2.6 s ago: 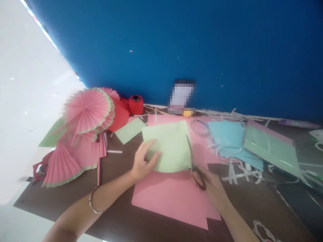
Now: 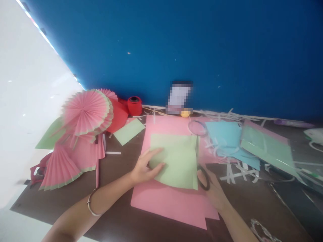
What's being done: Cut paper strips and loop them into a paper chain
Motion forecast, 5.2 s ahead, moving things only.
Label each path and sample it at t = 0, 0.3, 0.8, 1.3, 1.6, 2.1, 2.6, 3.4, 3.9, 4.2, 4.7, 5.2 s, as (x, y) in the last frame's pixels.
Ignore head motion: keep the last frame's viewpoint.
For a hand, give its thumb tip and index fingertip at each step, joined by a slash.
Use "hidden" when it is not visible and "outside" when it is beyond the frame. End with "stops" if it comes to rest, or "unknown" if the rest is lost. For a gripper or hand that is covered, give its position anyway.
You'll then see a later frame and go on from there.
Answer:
right hand: (194, 168)/(185, 162) (195, 167)/(185, 167) (193, 168)/(184, 162) (194, 168)/(184, 163) (195, 168)/(187, 168) (196, 169)/(191, 174) (196, 168)/(193, 176) (197, 168)/(195, 176) (197, 168)/(192, 174) (196, 168)/(193, 174) stops

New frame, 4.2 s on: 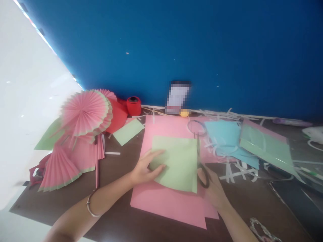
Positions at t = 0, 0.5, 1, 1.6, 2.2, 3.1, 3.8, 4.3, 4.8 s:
light green paper sheet: (175, 163) (175, 163) (175, 163) (165, 148) (159, 141) stops
black-handled scissors: (200, 164) (199, 163) (199, 163) (205, 162) (194, 172) (193, 171) stops
left hand: (163, 166)/(164, 150) (163, 166)/(164, 150) (163, 166)/(164, 150) (156, 155)/(153, 141) (153, 149)/(145, 136) stops
right hand: (196, 167)/(193, 174) (195, 166)/(193, 174) (194, 166)/(194, 175) (204, 165)/(197, 171) (195, 176)/(196, 186) (195, 174)/(196, 186) (194, 172)/(198, 186) (194, 172)/(200, 188) (192, 171)/(199, 187)

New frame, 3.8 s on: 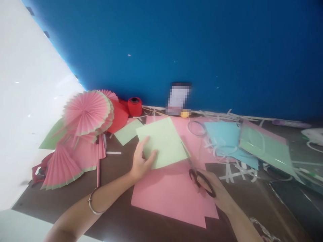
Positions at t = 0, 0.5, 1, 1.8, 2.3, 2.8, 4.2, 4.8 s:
light green paper sheet: (162, 143) (162, 143) (161, 143) (161, 142) (160, 142) (160, 142) (167, 148) (167, 148)
left hand: (154, 151)/(149, 137) (155, 151)/(149, 137) (154, 151)/(148, 137) (154, 151)/(148, 137) (154, 150)/(148, 137) (154, 150)/(148, 137) (158, 156)/(154, 141) (159, 157)/(154, 141)
right hand: (194, 172)/(198, 185) (194, 171)/(200, 187) (192, 171)/(199, 186) (192, 171)/(201, 186) (191, 171)/(201, 186) (191, 172)/(201, 185) (191, 170)/(191, 182) (191, 171)/(193, 183)

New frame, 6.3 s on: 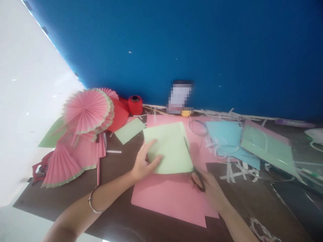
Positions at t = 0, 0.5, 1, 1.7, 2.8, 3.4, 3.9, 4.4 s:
light green paper sheet: (168, 148) (167, 148) (167, 148) (172, 157) (174, 161) stops
left hand: (159, 156)/(156, 140) (159, 156)/(156, 141) (160, 156)/(156, 140) (163, 162)/(162, 145) (165, 167)/(164, 148) stops
right hand: (190, 169)/(197, 183) (191, 170)/(198, 183) (189, 170)/(197, 184) (195, 168)/(195, 180) (194, 169)/(183, 160) (193, 169)/(183, 163) (194, 169)/(184, 168) (194, 168)/(194, 179)

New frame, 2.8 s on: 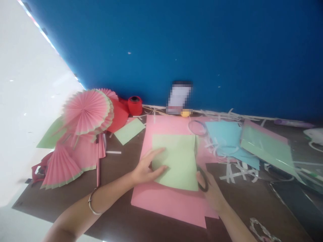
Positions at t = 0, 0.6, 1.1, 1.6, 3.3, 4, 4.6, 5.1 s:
right hand: (193, 170)/(183, 161) (193, 170)/(183, 163) (193, 169)/(184, 169) (194, 169)/(194, 180) (199, 169)/(187, 164) (197, 168)/(186, 166) (197, 167)/(189, 172) (196, 167)/(193, 176)

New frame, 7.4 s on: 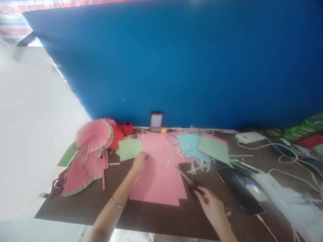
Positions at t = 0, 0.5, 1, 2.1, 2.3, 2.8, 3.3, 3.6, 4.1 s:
black-handled scissors: (190, 183) (183, 176) stops
thin white tape roll: (172, 140) (172, 140) (167, 139) (158, 165) (157, 167) (157, 165) (155, 169) stops
left hand: (149, 158)/(150, 158) (140, 156)/(142, 154) (139, 155)/(143, 154) (149, 158)/(152, 161) (149, 160)/(154, 159) (150, 163)/(152, 168) (154, 168)/(158, 169) (153, 166)/(158, 170) (153, 166)/(157, 172)
right hand: (197, 191)/(197, 189) (183, 159)/(180, 159) (170, 141)/(168, 142) (166, 163)/(165, 157) (165, 163)/(163, 162) (162, 165)/(162, 164) (158, 169)/(154, 165) (157, 168)/(155, 167) (156, 169)/(155, 168)

